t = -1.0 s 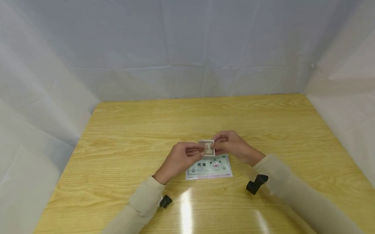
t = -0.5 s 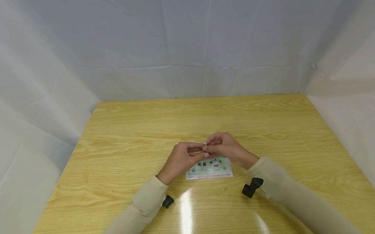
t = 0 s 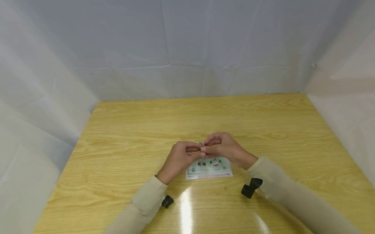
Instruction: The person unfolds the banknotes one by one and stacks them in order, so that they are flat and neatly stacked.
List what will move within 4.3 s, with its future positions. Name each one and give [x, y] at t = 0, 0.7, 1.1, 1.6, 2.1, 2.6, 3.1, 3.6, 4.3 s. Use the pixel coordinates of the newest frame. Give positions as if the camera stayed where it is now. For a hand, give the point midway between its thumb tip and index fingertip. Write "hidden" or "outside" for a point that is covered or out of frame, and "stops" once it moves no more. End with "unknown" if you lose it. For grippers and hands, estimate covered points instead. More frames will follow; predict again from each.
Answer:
small reddish-brown banknote: [203, 147] [203, 147] [205, 150] [205, 154] [207, 159] [208, 163] stops
left hand: [200, 150] [200, 150] [199, 150] [192, 149] [191, 155] [192, 158] stops
right hand: [198, 146] [199, 146] [201, 146] [208, 146] [214, 151] [214, 156] [214, 158] stops

